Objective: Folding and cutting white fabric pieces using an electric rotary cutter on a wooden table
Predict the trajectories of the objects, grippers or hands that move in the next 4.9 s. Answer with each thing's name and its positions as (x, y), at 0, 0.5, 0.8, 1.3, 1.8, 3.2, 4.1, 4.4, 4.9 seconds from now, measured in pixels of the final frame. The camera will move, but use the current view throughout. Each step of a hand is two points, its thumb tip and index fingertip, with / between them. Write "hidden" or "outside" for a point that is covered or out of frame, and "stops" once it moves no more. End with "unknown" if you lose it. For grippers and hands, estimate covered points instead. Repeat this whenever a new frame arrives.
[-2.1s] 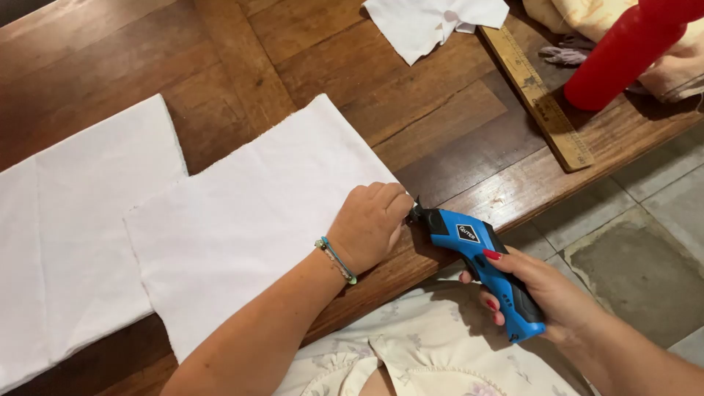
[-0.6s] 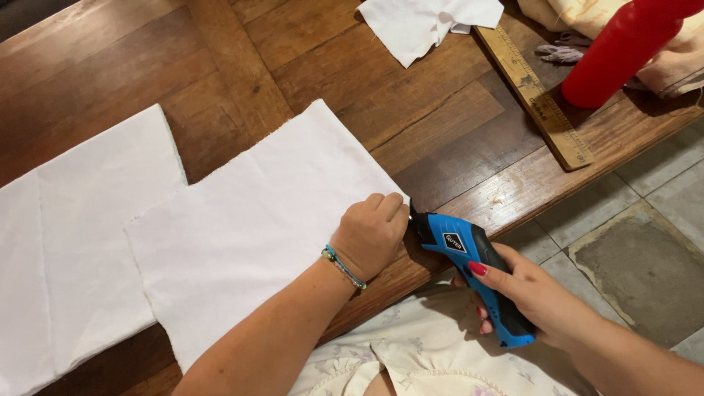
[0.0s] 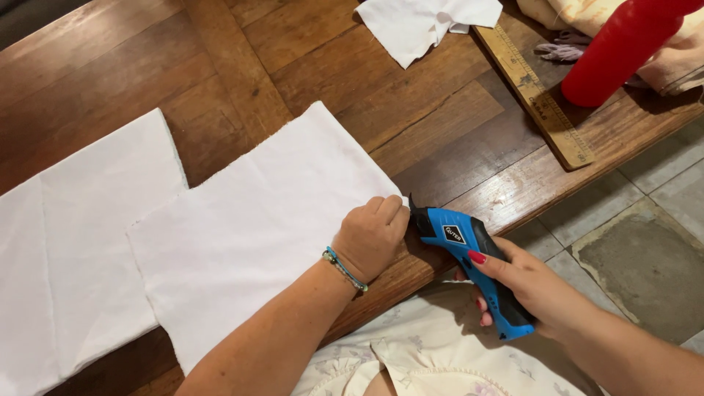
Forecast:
blue and black electric cutter: (475, 262) (477, 261) (476, 260) (474, 252) (471, 248) (460, 224) (439, 196) (429, 185) (412, 164)
left hand: (386, 212)/(396, 226) (383, 214)/(395, 226) (386, 215)/(396, 225) (389, 210)/(398, 218) (397, 207)/(399, 212) (403, 209)/(402, 209) (400, 212)/(396, 217) (396, 210)/(400, 212) (397, 212)/(400, 211)
right hand: (475, 258)/(463, 249) (476, 256)/(470, 261) (473, 255)/(467, 260) (473, 248)/(465, 253) (468, 241)/(462, 247) (456, 215)/(454, 233) (433, 182)/(432, 197) (424, 175)/(422, 187) (410, 156)/(409, 168)

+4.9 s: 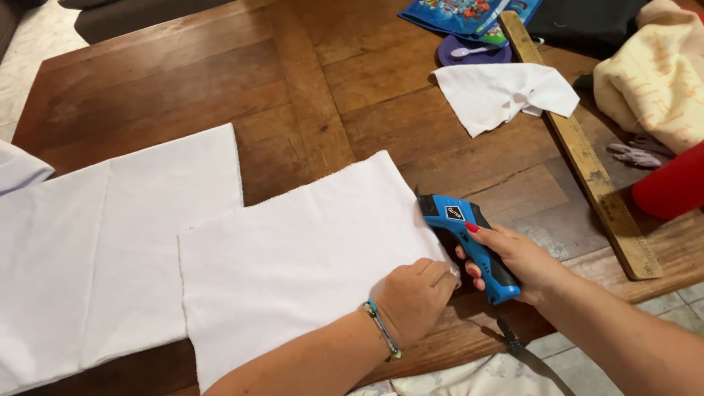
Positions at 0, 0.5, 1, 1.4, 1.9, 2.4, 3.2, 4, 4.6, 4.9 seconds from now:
blue and black electric cutter: (471, 238) (455, 216) (440, 193) (428, 171) (485, 172) (515, 170) hidden (531, 177) stops
small rectangular white fabric piece: (316, 266) (317, 269) (318, 268) (319, 269) (312, 271) (312, 271) (319, 267) (318, 271) (322, 272) (330, 245)
left hand: (452, 285)/(453, 284) (445, 285)/(451, 286) (444, 284)/(447, 288) (441, 287)/(446, 291) (468, 316)/(475, 270) (467, 352)/(484, 297) (210, 341)/(174, 324) (205, 347)/(177, 320) (205, 295)/(184, 261) (234, 279)/(225, 248)
right hand: (471, 230)/(466, 240) (453, 203)/(448, 230) (438, 180)/(436, 199) (429, 160)/(423, 174) (478, 201)/(498, 160) (505, 199)/(527, 156) (351, 251)/(358, 202) (404, 212)/(418, 192) (397, 239)/(417, 212) (396, 188)/(409, 167)

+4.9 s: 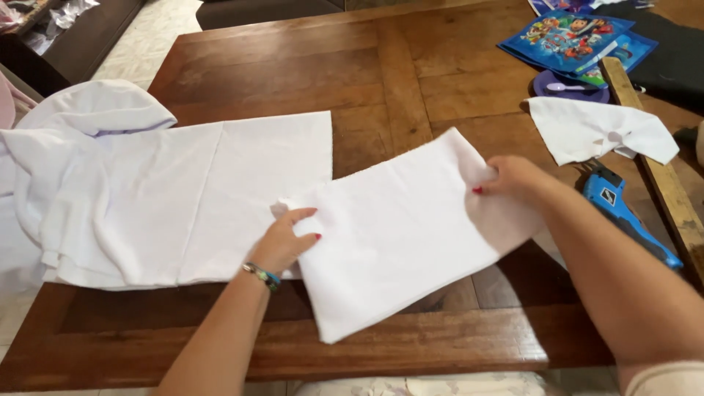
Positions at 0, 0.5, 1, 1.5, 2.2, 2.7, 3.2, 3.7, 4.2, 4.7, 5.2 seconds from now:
small rectangular white fabric piece: (401, 231) (429, 169) (432, 162) stops
left hand: (317, 237)/(312, 210) (378, 257)/(387, 237) (355, 229)/(387, 213) (346, 231)/(374, 216) (359, 228)/(374, 213) (361, 232)/(383, 218) (363, 232)/(384, 215) (365, 228)/(374, 214) (364, 228)/(371, 217) (358, 222)/(364, 215) (353, 217)/(362, 210)
right hand: (476, 192)/(489, 177) (429, 114)/(440, 88) (422, 225)/(422, 184) (418, 255)/(408, 214) (414, 254)/(405, 211) (447, 208)/(449, 175) (467, 181)/(478, 159) (454, 200)/(455, 183) (427, 251)/(416, 220) (438, 249)/(418, 224) (436, 245)/(422, 226)

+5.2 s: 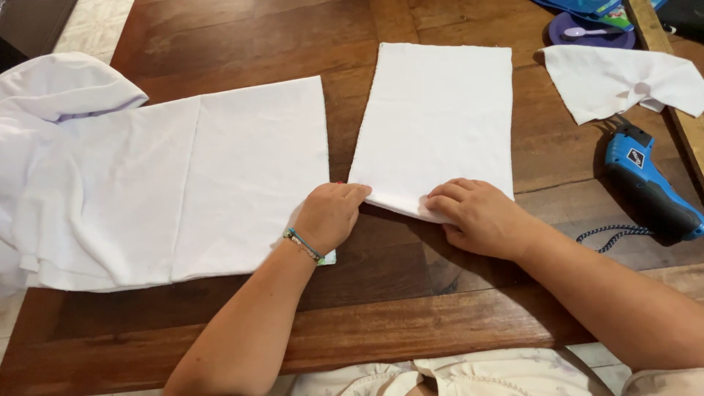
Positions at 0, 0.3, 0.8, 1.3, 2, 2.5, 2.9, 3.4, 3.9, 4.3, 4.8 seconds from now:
small rectangular white fabric piece: (438, 130) (438, 129) (438, 131) (438, 131) (438, 132) (440, 132) (439, 134) (442, 145) (446, 222) (451, 243) (453, 237)
left hand: (354, 202)/(363, 193) (360, 206)/(367, 198) (369, 213)/(370, 200) (373, 214)/(372, 195) (409, 219)/(416, 213) (398, 212)/(403, 208) (377, 206)/(377, 207) (379, 207)/(380, 209) (395, 313)/(392, 315) (393, 349)/(391, 341) (367, 235)/(375, 224)
right hand: (447, 229)/(431, 208) (456, 226)/(445, 210) (457, 226)/(452, 209) (470, 219)/(464, 207) (469, 230)/(465, 221) (463, 232)/(461, 219) (466, 228)/(460, 217) (494, 231)/(483, 218) (538, 325)/(522, 311) (548, 351)/(541, 338) (563, 219)/(558, 201)

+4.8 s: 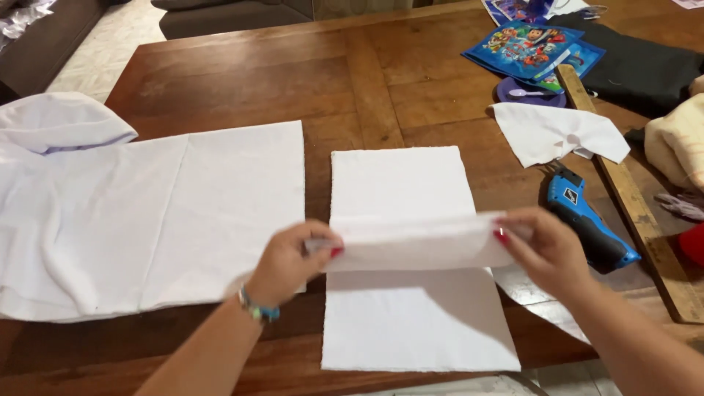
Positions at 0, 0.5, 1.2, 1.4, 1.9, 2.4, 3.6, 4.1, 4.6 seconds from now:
blue and black electric cutter: (583, 216) (583, 216) (583, 216) (583, 216) (583, 216) (583, 216) (576, 208) (564, 249) (550, 252)
small rectangular white fabric piece: (409, 253) (403, 230) stops
left hand: (333, 251)/(340, 241) (342, 157)/(325, 138) (338, 158)/(331, 146) (339, 153)/(333, 139) (339, 151)/(343, 147) (338, 148)/(344, 143) (474, 173)/(455, 148) (450, 226)/(470, 197) (444, 221)/(471, 195)
right hand: (504, 238)/(499, 222) (443, 148)/(466, 130) (454, 156)/(467, 142) (453, 156)/(466, 143) (448, 145)/(450, 135) (454, 144)/(449, 139) (571, 232)/(597, 217) (575, 269)/(571, 229) (561, 268)/(559, 233)

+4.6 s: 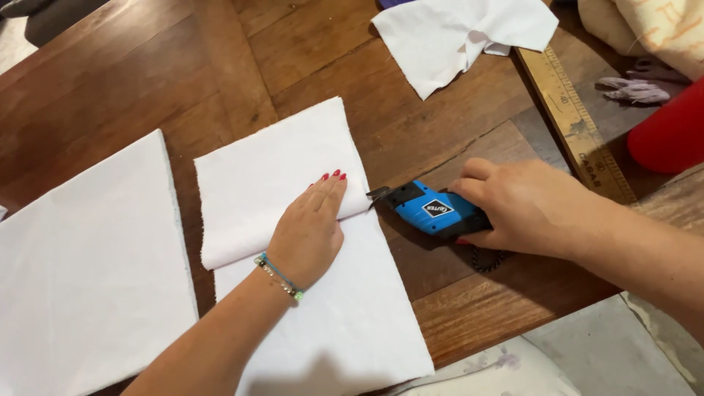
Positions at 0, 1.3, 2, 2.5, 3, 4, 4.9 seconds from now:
blue and black electric cutter: (460, 216) (500, 151) (516, 150) stops
left hand: (323, 220)/(344, 179) (323, 215)/(339, 181) (338, 210)/(339, 167) (314, 166)/(322, 132) (311, 166)/(318, 130) (311, 216)/(321, 186) (248, 232)/(252, 230)
right hand: (464, 243)/(459, 196) (479, 183)/(487, 106) (350, 208)/(348, 201) (355, 205)/(360, 209) (356, 210)/(376, 209) (350, 191)/(369, 195) (338, 208)/(322, 194)

